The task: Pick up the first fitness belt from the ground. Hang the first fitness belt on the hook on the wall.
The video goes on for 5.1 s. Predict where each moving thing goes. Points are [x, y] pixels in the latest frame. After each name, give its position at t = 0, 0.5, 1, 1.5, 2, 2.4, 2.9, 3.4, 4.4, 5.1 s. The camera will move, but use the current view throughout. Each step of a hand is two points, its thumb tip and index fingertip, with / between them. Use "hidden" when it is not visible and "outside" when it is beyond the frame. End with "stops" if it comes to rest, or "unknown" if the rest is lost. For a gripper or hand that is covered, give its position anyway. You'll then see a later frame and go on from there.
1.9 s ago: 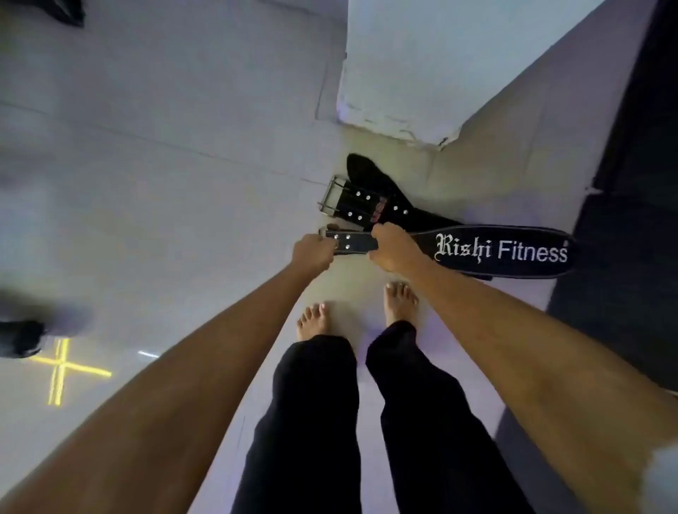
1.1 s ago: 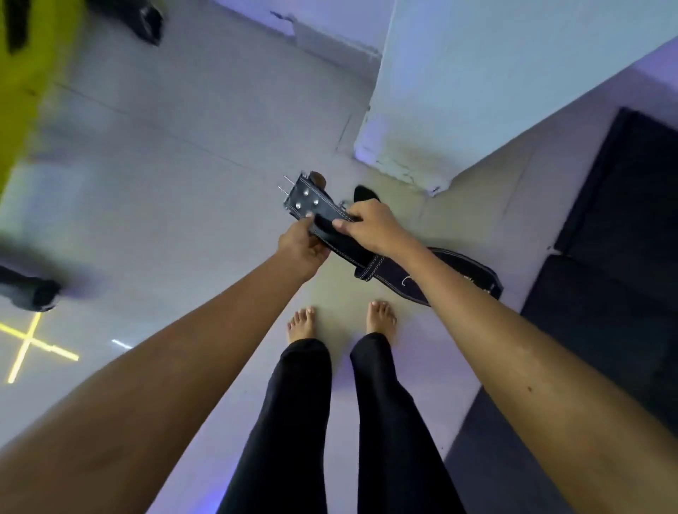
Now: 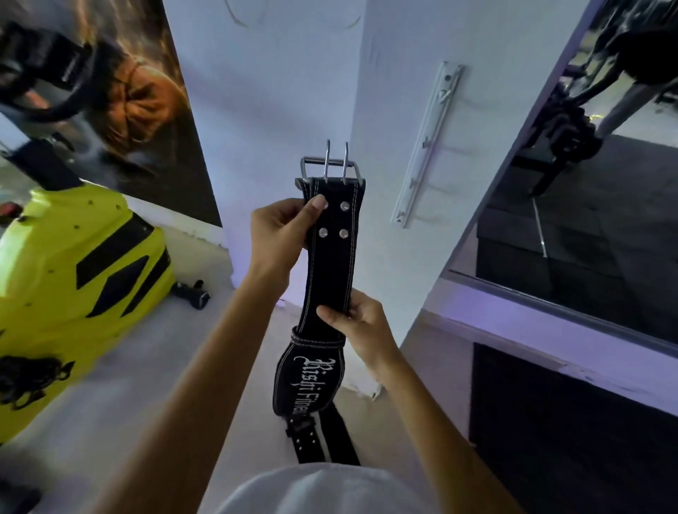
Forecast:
black Rishi Fitness belt: [310, 379] [310, 336] [330, 381] [332, 390] [330, 373] [343, 350] [431, 171] [458, 79] [410, 151] [412, 211]
left hand: [322, 198]/[319, 222] [315, 183]/[315, 204] [339, 237]/[338, 244] [337, 284]/[335, 283] [352, 228]/[333, 199] [379, 169]/[369, 132] outside outside outside [323, 334]/[321, 331]
right hand: [321, 310]/[322, 301] [324, 216]/[326, 205] [343, 214]/[341, 202] [345, 224]/[339, 218] [359, 233]/[382, 202] [391, 173]/[421, 129] outside outside outside [341, 339]/[341, 334]

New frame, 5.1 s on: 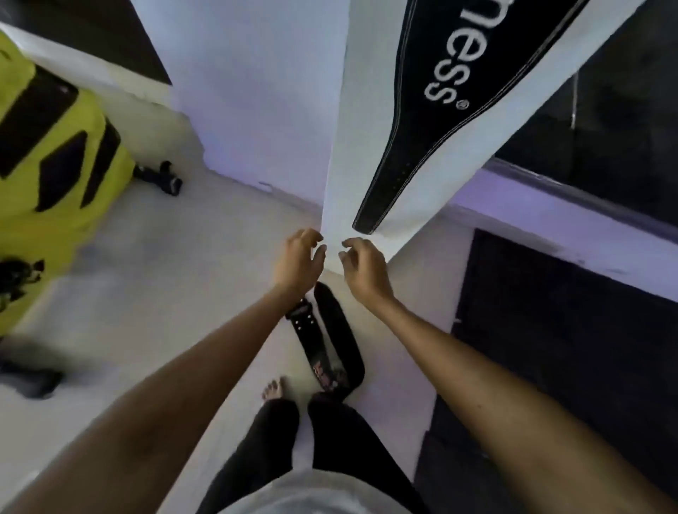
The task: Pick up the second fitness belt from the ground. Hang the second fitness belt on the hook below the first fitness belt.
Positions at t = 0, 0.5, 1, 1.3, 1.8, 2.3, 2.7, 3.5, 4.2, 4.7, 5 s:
black USI belt with red logo: [331, 376] [331, 376] [298, 323] [291, 331] [288, 337] [266, 301] [155, 299] outside hidden outside outside
left hand: [321, 249]/[319, 243] [298, 306]/[298, 308] [288, 333]/[289, 334] [282, 331]/[285, 332] [280, 340]/[281, 344] [271, 300]/[288, 308] [241, 241]/[267, 262] [269, 260]/[275, 269] [260, 251]/[269, 262] [251, 245]/[268, 251] [256, 224]/[258, 223]
right hand: [344, 255]/[344, 247] [307, 315]/[307, 313] [302, 321]/[311, 310] [299, 328]/[314, 319] [296, 335]/[295, 332] [299, 324]/[292, 316] [307, 297]/[296, 292] [281, 202]/[284, 198] [260, 355]/[270, 299] [280, 288]/[283, 248] [288, 311]/[293, 273]

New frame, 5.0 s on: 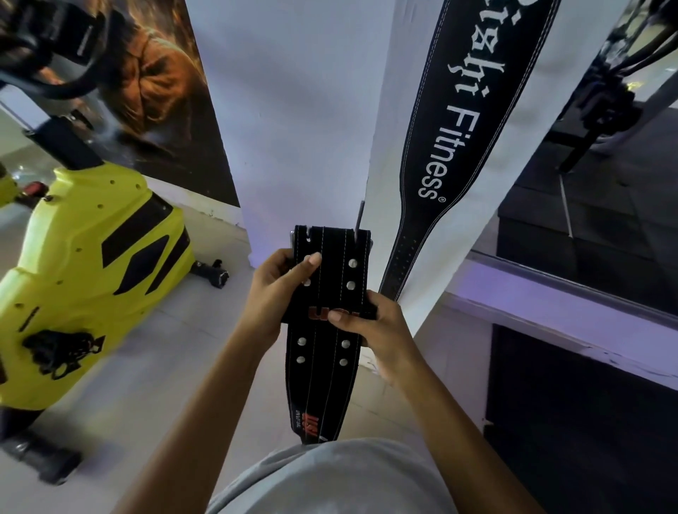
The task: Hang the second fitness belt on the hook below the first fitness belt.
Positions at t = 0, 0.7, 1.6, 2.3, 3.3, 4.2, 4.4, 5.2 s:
black USI belt with red logo: [321, 382] [349, 361] [343, 366] [356, 351] [453, 302] outside outside outside
left hand: [317, 259]/[315, 264] [352, 341]/[349, 320] [339, 253]/[345, 262] [360, 242]/[371, 228] [464, 117]/[467, 126] outside unknown
right hand: [330, 318]/[333, 298] [362, 297]/[366, 278] [359, 272]/[364, 254] [409, 226]/[388, 234] [549, 95]/[503, 130] outside unknown

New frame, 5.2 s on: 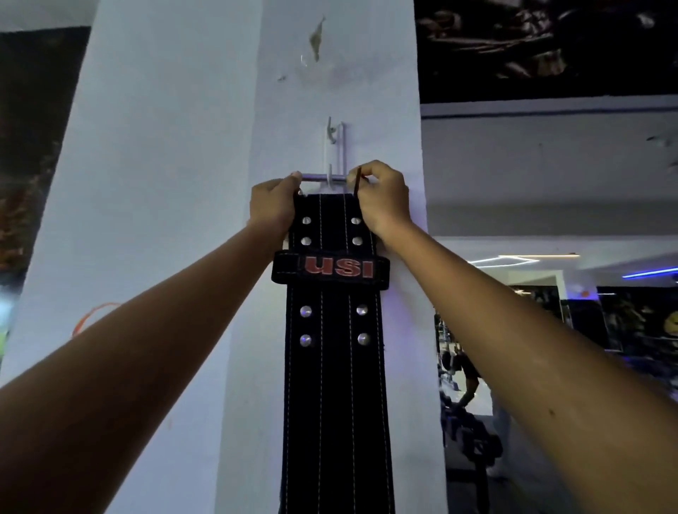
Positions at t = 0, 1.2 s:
black USI belt with red logo: [336, 403] outside
left hand: [299, 174]/[300, 197] [274, 398]/[277, 367]
right hand: [358, 177]/[348, 176] [337, 403]/[369, 357]

